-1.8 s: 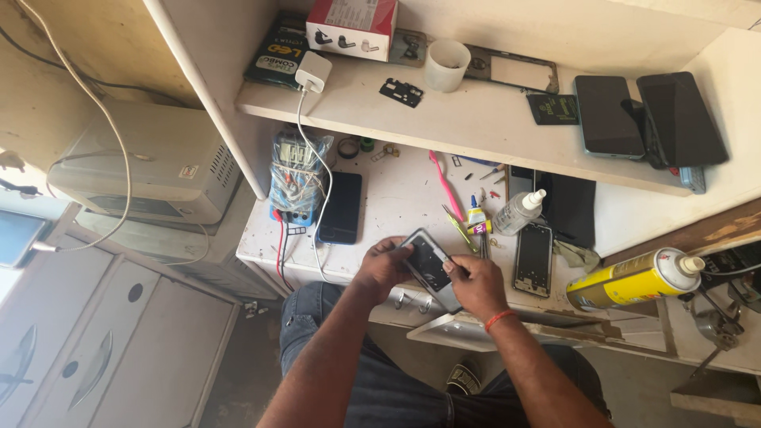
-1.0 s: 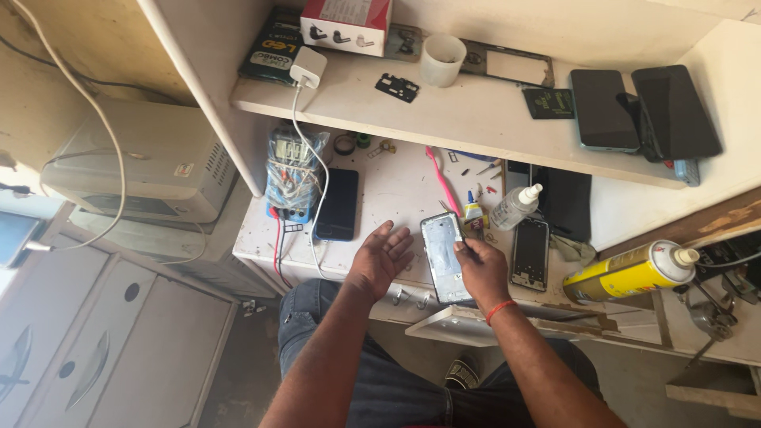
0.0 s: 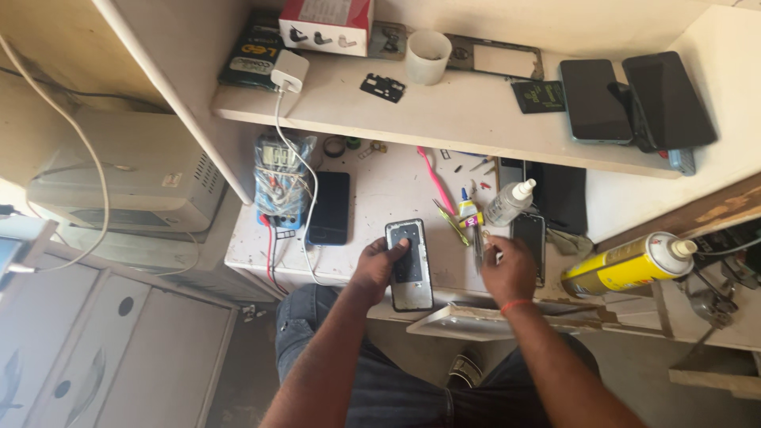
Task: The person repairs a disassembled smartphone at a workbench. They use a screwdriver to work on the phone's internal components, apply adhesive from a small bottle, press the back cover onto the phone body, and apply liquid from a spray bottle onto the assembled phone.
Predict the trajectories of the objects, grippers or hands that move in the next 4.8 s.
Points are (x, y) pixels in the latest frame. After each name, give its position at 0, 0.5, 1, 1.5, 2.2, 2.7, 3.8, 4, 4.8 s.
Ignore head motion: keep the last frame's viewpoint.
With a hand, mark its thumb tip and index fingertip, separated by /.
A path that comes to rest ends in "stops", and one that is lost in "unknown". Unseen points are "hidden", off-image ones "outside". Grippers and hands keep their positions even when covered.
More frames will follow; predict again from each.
disassembled smartphone body with dark back cover: (409, 265) (409, 267) (426, 287) (415, 300) (421, 315) (429, 317) (417, 312) (422, 319) (397, 271)
thin metal screwdriver: (479, 246) (478, 249) (465, 261) (447, 278) hidden hidden (452, 294) (448, 300) (433, 322)
left hand: (406, 242)/(407, 243) (407, 244)/(409, 241) (436, 264)/(435, 252) (419, 269)/(426, 267) (433, 291)/(437, 281) (441, 290)/(438, 272) (426, 285)/(416, 270) (434, 296)/(427, 274) (392, 246)/(373, 238)
right hand: (488, 246)/(487, 238) (483, 237)/(483, 232) (446, 257)/(441, 248) (479, 249)/(486, 270) (462, 263)/(452, 256) (463, 262)/(433, 254) (481, 256)/(480, 268) (478, 247)/(486, 267) (456, 317)/(447, 327)

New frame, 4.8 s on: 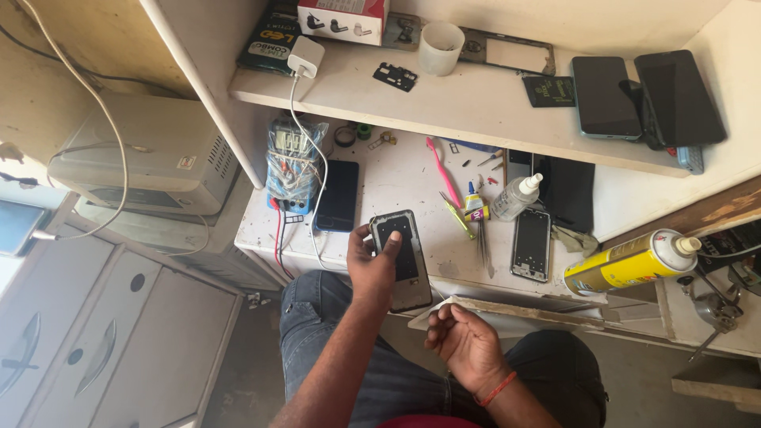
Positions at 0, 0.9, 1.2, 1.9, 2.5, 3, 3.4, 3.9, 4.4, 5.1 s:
disassembled smartphone body with dark back cover: (402, 260) (426, 302) (421, 310) (413, 309) (423, 318) (421, 314) (417, 316) (420, 322) (409, 296) (393, 303)
thin metal screwdriver: (435, 309) (444, 311) (446, 331) (431, 319) (437, 327) (452, 327) (446, 327) (446, 318) (439, 308) (410, 327)
left hand: (398, 235)/(380, 227) (425, 280)/(406, 274) (426, 287)/(400, 279) (410, 287)/(400, 281) (424, 304)/(408, 283) (417, 294)/(398, 271) (415, 296)/(401, 266) (421, 304)/(409, 274) (408, 288)/(390, 260) (362, 265)/(403, 264)
right hand: (458, 309)/(448, 318) (437, 298)/(442, 310) (436, 306)/(437, 311) (430, 331)/(431, 325) (433, 302)/(435, 306) (436, 312)/(441, 313) (444, 334)/(445, 329) (443, 320)/(437, 320) (440, 302)/(441, 305) (404, 337)/(416, 350)

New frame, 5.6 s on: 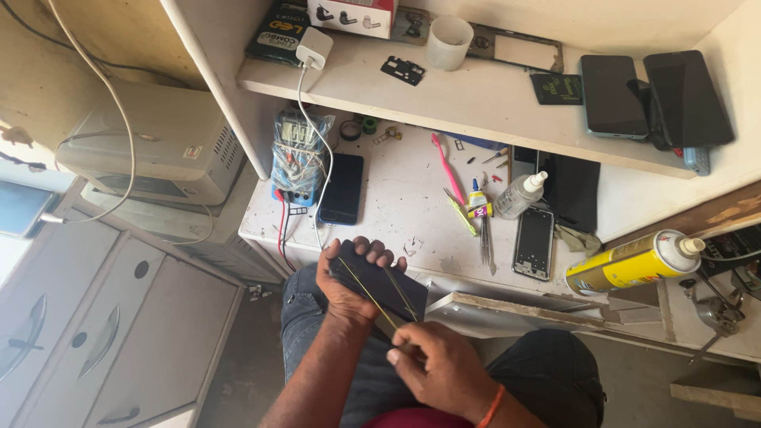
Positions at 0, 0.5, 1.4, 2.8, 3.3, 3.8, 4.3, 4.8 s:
disassembled smartphone body with dark back cover: (378, 283) (403, 321) (370, 291) (425, 275) (446, 264) (447, 265) (428, 282) (416, 271)
thin metal screwdriver: (378, 307) (416, 304) (458, 353) (431, 320) hidden hidden hidden hidden
left hand: (334, 242)/(359, 252) (371, 264)/(391, 282) (321, 246)/(344, 261) (386, 247)/(414, 255) (405, 254)/(407, 253) (407, 232)/(390, 225) (422, 273)/(430, 276) (401, 257)/(413, 261)
right hand: (393, 355)/(403, 351) (442, 327)/(449, 337) (426, 340)/(434, 341) (436, 302)/(434, 299) (452, 276)/(447, 278) (455, 279)/(446, 278) (449, 293)/(434, 300) (445, 288)/(439, 297)

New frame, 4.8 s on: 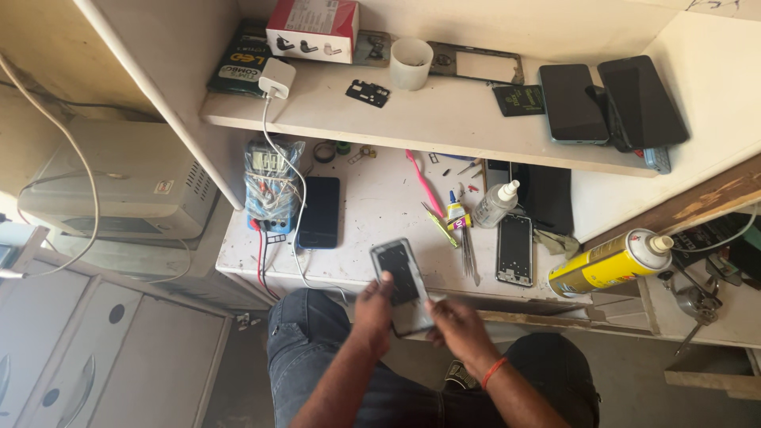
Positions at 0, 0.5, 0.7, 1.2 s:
disassembled smartphone body with dark back cover: (402, 287) (378, 254) stops
clear spray bottle with white nozzle: (496, 204) (500, 204) (520, 197) (485, 216)
left hand: (386, 275)/(398, 277) (365, 236)/(372, 245) stops
right hand: (432, 302)/(427, 311) (485, 211)/(523, 189) (509, 197)/(533, 185) (475, 224)/(499, 202)

